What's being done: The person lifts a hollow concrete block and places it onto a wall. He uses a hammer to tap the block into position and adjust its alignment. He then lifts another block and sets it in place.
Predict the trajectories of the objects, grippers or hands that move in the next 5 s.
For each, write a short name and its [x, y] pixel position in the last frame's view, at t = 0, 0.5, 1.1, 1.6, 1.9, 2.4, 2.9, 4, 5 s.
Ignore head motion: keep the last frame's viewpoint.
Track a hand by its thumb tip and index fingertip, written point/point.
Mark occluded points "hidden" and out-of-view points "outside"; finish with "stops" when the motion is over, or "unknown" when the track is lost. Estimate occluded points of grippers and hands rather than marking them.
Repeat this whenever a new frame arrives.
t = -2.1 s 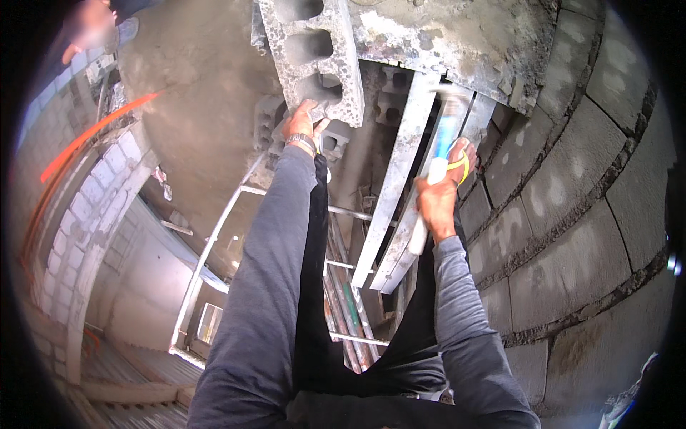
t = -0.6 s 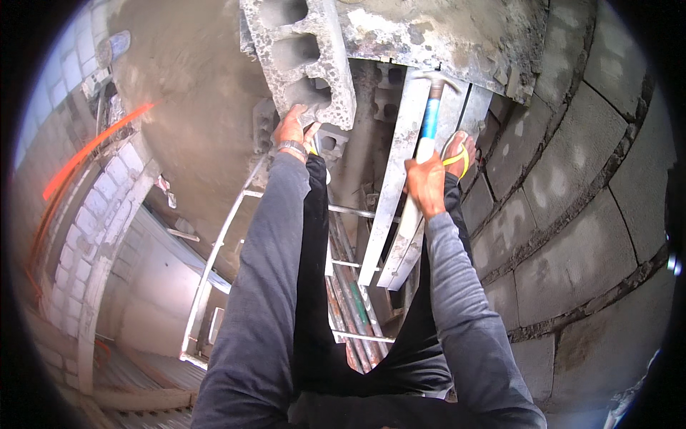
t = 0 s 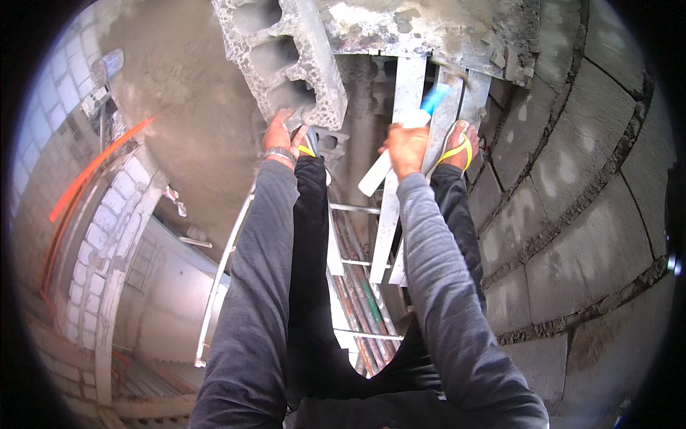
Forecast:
claw hammer with blue and white handle: [421, 116] [380, 132] [386, 146] [392, 152] [377, 158] [429, 163] [454, 182] [505, 32] [505, 32]
broken concrete block piece: hidden hidden hidden hidden [301, 119] [310, 115] [341, 147] [426, 88] outside
left hand: [282, 109]/[287, 108] [282, 109]/[287, 109] [286, 108]/[286, 109] [290, 108]/[290, 107] [288, 109]/[288, 108] [297, 121]/[292, 122] [328, 162]/[324, 158] [419, 89]/[398, 92] outside
right hand: [392, 132]/[400, 131] [382, 154]/[391, 146] [386, 173]/[395, 157] [392, 179]/[399, 168] [385, 178]/[391, 169] [416, 188]/[422, 184] [427, 201]/[436, 202] [477, 85]/[495, 77] unknown

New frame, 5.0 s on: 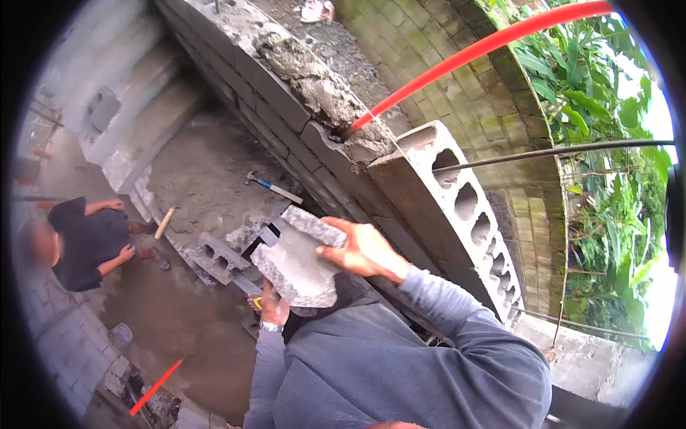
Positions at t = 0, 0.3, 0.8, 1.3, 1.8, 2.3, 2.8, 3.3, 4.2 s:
broken concrete block piece: [299, 257] [367, 220] [460, 167] [477, 136] [462, 116] [441, 103] [411, 111] [390, 122] [386, 122]
left hand: [271, 296]/[269, 268] [336, 256]/[335, 231] [382, 201]/[384, 149] [408, 154]/[413, 127] [435, 120]/[426, 113] [413, 115]/[402, 115] [355, 136]/[346, 128] [348, 137]/[357, 133] [366, 141]/[355, 139]
right hand: [322, 253]/[327, 220] [414, 210]/[424, 171] [548, 207]/[535, 105] [565, 90]/[522, 80] [493, 80]/[490, 81] [474, 70]/[473, 81] [441, 78]/[443, 88] [416, 95]/[418, 98] [414, 96]/[415, 95]

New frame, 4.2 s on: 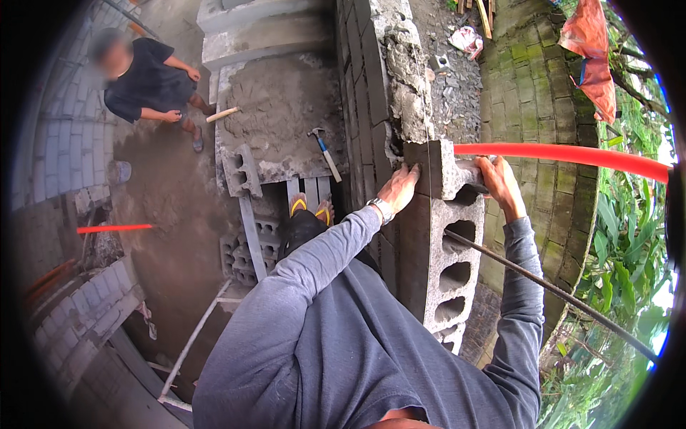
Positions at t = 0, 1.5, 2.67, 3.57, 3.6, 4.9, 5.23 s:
left hand: [418, 171]/[412, 164] [443, 186]/[417, 136] [429, 177]/[409, 135] [430, 178]/[407, 137] [428, 177]/[407, 136] [432, 178]/[404, 140] [439, 180]/[407, 140]
right hand: [481, 165]/[483, 166] [472, 161]/[472, 167] [469, 156]/[470, 167] [468, 161]/[463, 157] [468, 162]/[463, 158] [465, 156]/[465, 160] [468, 156]/[466, 163]

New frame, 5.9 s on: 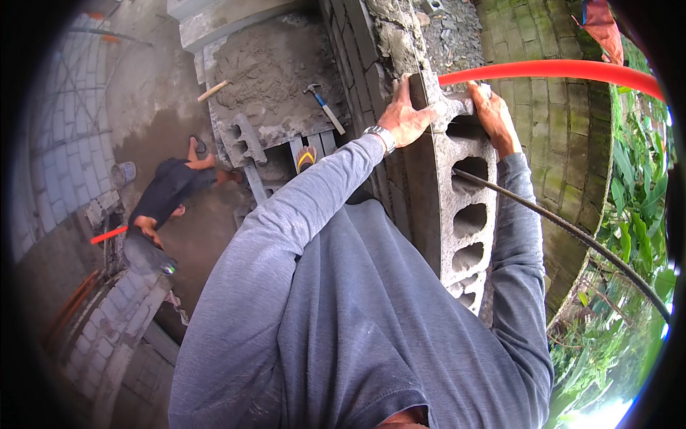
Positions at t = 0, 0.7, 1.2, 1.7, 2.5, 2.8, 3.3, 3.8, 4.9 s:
broken concrete block piece: [444, 104] [441, 100] [439, 101] [434, 98] [429, 95] [437, 100] [439, 105] [455, 96] [436, 99]
left hand: [442, 111]/[400, 78] [423, 104]/[416, 76] [421, 95]/[396, 75] [420, 91]/[398, 66] [366, 86]/[361, 93] [382, 97]/[372, 105] [380, 132]/[385, 133] [473, 93]/[494, 103] [260, 157]/[259, 157]
right hand: [471, 83]/[470, 94] [470, 85]/[469, 93] [469, 92]/[470, 91] [469, 86]/[467, 96] [479, 92]/[475, 93] [486, 98]/[481, 99] [487, 104]/[484, 104] [489, 96]/[482, 98] [487, 100]/[474, 101]

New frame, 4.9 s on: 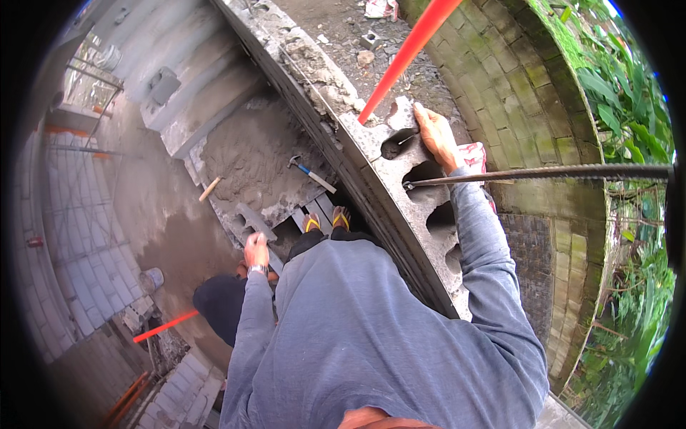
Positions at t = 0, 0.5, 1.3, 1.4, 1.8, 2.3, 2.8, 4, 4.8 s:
left hand: [262, 235]/[261, 235] [349, 140]/[325, 125] [318, 142]/[323, 140] [320, 137]/[324, 136] [335, 142]/[347, 147] [352, 165]/[349, 162] [327, 129]/[337, 138] [344, 169]/[351, 168] [347, 194]/[344, 193]
right hand: [416, 108]/[410, 114] [411, 113]/[413, 127] [411, 114]/[418, 129] [410, 112]/[416, 129] [408, 114]/[413, 126] [408, 112]/[412, 119] [393, 109]/[411, 114] [439, 130]/[447, 130] [458, 196]/[463, 179]

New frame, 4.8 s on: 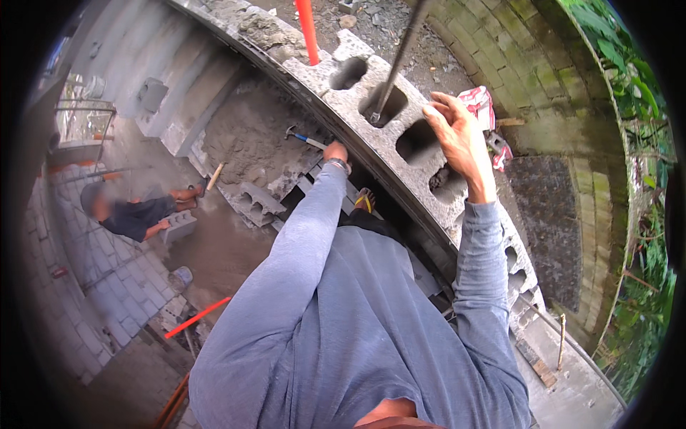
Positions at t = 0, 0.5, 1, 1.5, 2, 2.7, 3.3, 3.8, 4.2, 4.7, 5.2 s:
left hand: [342, 150]/[339, 150] [308, 97]/[320, 93] [310, 110]/[323, 103] [307, 119]/[316, 112] [310, 129]/[321, 125] [357, 146]/[363, 149] [328, 177]/[332, 181] [259, 194]/[267, 192] [237, 221]/[241, 224] [235, 267]/[235, 268] [242, 252]/[244, 252]
right hand: [427, 112]/[433, 97] [452, 136]/[459, 119] [439, 113]/[444, 97] [399, 105]/[416, 90] [402, 101]/[411, 90] [406, 97]/[411, 88] [410, 97]/[414, 95] [428, 86]/[424, 88] [410, 100]/[394, 112] [398, 91]/[397, 101] [386, 128]/[388, 132]

